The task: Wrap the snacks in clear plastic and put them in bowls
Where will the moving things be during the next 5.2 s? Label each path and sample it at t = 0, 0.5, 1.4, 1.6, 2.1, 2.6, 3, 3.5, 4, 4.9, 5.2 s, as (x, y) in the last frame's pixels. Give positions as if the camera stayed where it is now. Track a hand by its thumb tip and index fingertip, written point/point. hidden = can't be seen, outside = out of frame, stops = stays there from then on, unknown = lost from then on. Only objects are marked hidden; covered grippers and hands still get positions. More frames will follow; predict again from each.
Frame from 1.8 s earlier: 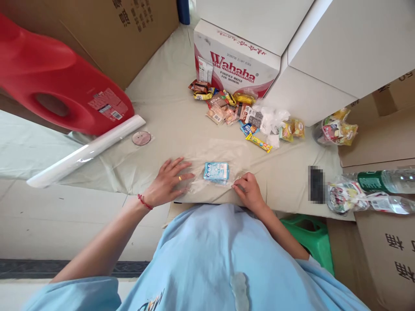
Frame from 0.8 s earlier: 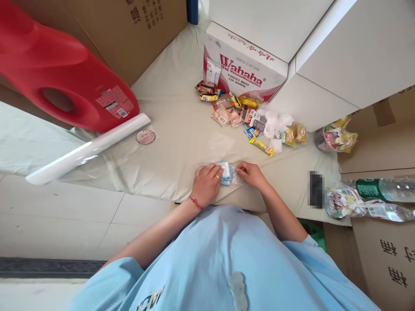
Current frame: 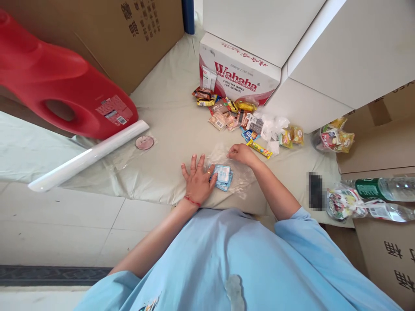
blue snack packet: (222, 176) (217, 175) (219, 170) (218, 171) (219, 173) (206, 167) (222, 166) (296, 156) (289, 153) (292, 155) (292, 155)
clear plastic wrap sheet: (230, 171) (218, 174) (223, 173) (222, 174) (225, 177) (205, 167) (223, 166) (296, 156) (289, 153) (292, 155) (292, 155)
clear plastic wrap sheet: hidden hidden hidden hidden hidden hidden hidden hidden hidden (235, 168) (224, 165)
left hand: (216, 175)/(216, 167) (202, 164)/(195, 152) (222, 172)/(224, 172) (228, 186)/(229, 179) (221, 192)/(229, 180) (199, 197)/(207, 194) (198, 195)/(205, 193) (201, 193)/(205, 191) (200, 193)/(205, 191) (228, 171)/(226, 175) (218, 169)/(216, 170)
right hand: (226, 156)/(229, 154) (219, 183)/(212, 170) (218, 187)/(208, 183) (232, 186)/(225, 185) (232, 174)/(236, 176) (197, 169)/(207, 164) (212, 174)/(212, 171) (307, 156)/(306, 155) (304, 150)/(301, 146) (240, 174)/(240, 175) (244, 171)/(243, 171)

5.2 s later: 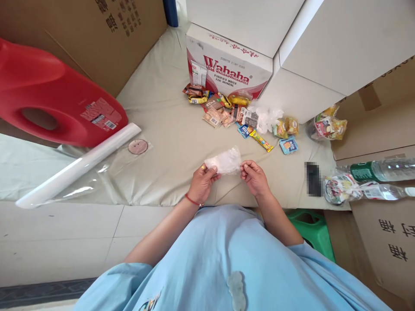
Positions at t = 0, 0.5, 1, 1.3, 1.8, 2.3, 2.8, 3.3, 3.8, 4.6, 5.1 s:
clear plastic wrap sheet: (224, 162) (222, 167) (233, 173) (230, 174) (234, 169) (235, 175) (246, 170) (235, 163) (225, 171) (221, 183) (221, 183)
left hand: (218, 167)/(215, 167) (218, 168)/(215, 172) (221, 174)/(216, 174) (216, 173)/(209, 171) (236, 175)/(233, 174) (239, 174)/(236, 167) (214, 162)/(207, 166) (201, 161)/(196, 165) (191, 168)/(187, 170) (213, 174)/(211, 160) (213, 174)/(211, 159)
right hand: (244, 166)/(242, 166) (232, 174)/(228, 175) (252, 166)/(252, 167) (251, 167)/(253, 167) (247, 167)/(250, 167) (255, 171)/(257, 171) (279, 164)/(281, 165) (259, 165)/(263, 151) (241, 148)/(246, 150) (260, 139)/(259, 137) (263, 113)/(259, 113)

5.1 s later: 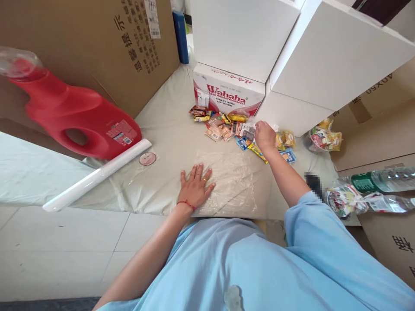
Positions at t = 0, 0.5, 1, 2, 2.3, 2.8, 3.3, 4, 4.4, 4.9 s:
dark brown and white snack packet: (248, 131) (245, 130) (218, 178) (224, 181) (224, 181) hidden hidden hidden hidden hidden
blue snack packet: (242, 143) (242, 143) (242, 143) (239, 155) (239, 158) (220, 179) (228, 180) (214, 180) (216, 181) (221, 181)
right hand: (258, 128)/(255, 127) (250, 132)/(248, 131) (220, 183)/(219, 177) (243, 141)/(243, 142) (244, 153)/(241, 151) (220, 191)/(220, 173) (228, 186)/(226, 171) (213, 189)/(212, 173) (212, 189)/(211, 174) (233, 220)/(230, 200)

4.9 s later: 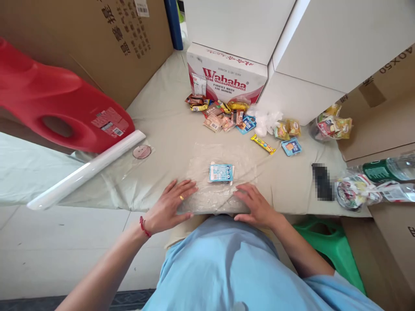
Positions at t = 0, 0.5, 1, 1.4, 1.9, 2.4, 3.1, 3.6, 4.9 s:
clear plastic wrap sheet: (221, 179) (219, 171) (224, 167) (226, 168) (226, 174) (228, 172) (221, 172) (220, 171) (275, 145)
white paper bowl: hidden hidden hidden hidden (183, 54) (183, 54) (183, 54) (183, 54) (166, 129)
crumpled white plastic wad: hidden hidden hidden hidden hidden hidden (168, 83) (168, 83) (167, 127)
left hand: (193, 210)/(198, 189) (195, 163)/(192, 165) (203, 180)/(212, 172) (219, 179)/(225, 171) (190, 174)/(199, 171) (209, 171)/(210, 171) (223, 185)/(226, 174) (200, 201)/(205, 198) (177, 149)/(168, 135)
right hand: (236, 214)/(233, 192) (242, 169)/(240, 172) (237, 150)/(235, 145) (222, 154)/(220, 153) (227, 183)/(214, 178) (225, 185)/(213, 180) (231, 167)/(228, 166) (208, 189)/(212, 171) (276, 155)/(273, 153)

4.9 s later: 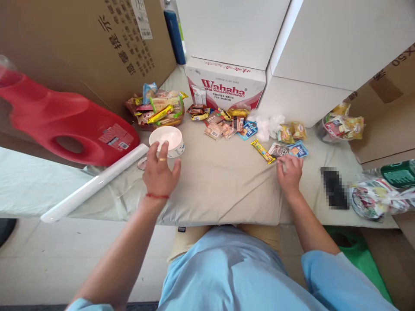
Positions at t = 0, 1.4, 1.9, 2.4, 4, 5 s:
white paper bowl: (167, 142) (229, 185) (222, 182) (235, 188) (302, 150) hidden
crumpled white plastic wad: (167, 140) (249, 172) (266, 120) (270, 115) stops
left hand: (178, 160)/(169, 147) (220, 204)/(228, 194) (218, 207)/(224, 203) (226, 210)/(232, 211) (268, 193)/(279, 194) (199, 181)/(201, 176)
right hand: (280, 162)/(277, 159) (255, 172)/(253, 164) (271, 113)/(275, 119) (273, 175)/(271, 161) (304, 183)/(296, 174) (326, 143)/(324, 142)

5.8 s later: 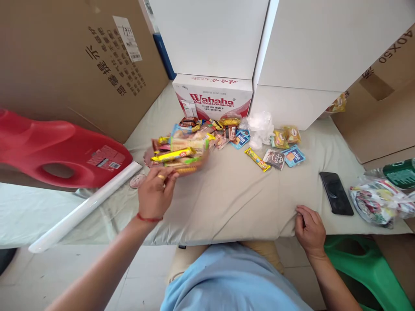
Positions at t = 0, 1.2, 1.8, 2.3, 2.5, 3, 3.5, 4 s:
large ribbed pink bowl: (178, 157) (289, 208) hidden hidden hidden hidden hidden hidden
bunch of assorted snack packets: (180, 147) (217, 150) stops
small translucent pink bowl: hidden hidden (342, 141) (317, 143) (319, 145) (313, 148) stops
clear plastic wrap sheet: hidden hidden hidden hidden hidden hidden (243, 200) (228, 205)
left hand: (176, 171)/(175, 169) (244, 199)/(252, 202) (261, 183)/(267, 175) (242, 195)/(248, 190) (227, 209)/(232, 205) (219, 216)/(225, 209) (232, 203)/(236, 207) (214, 211)/(215, 216)
right hand: (299, 217)/(293, 210) (340, 250)/(327, 220) (323, 155)/(321, 148) (304, 158)/(302, 148) (300, 147)/(297, 144) (264, 139)/(263, 142) (248, 210)/(247, 211) (243, 195)/(247, 200)

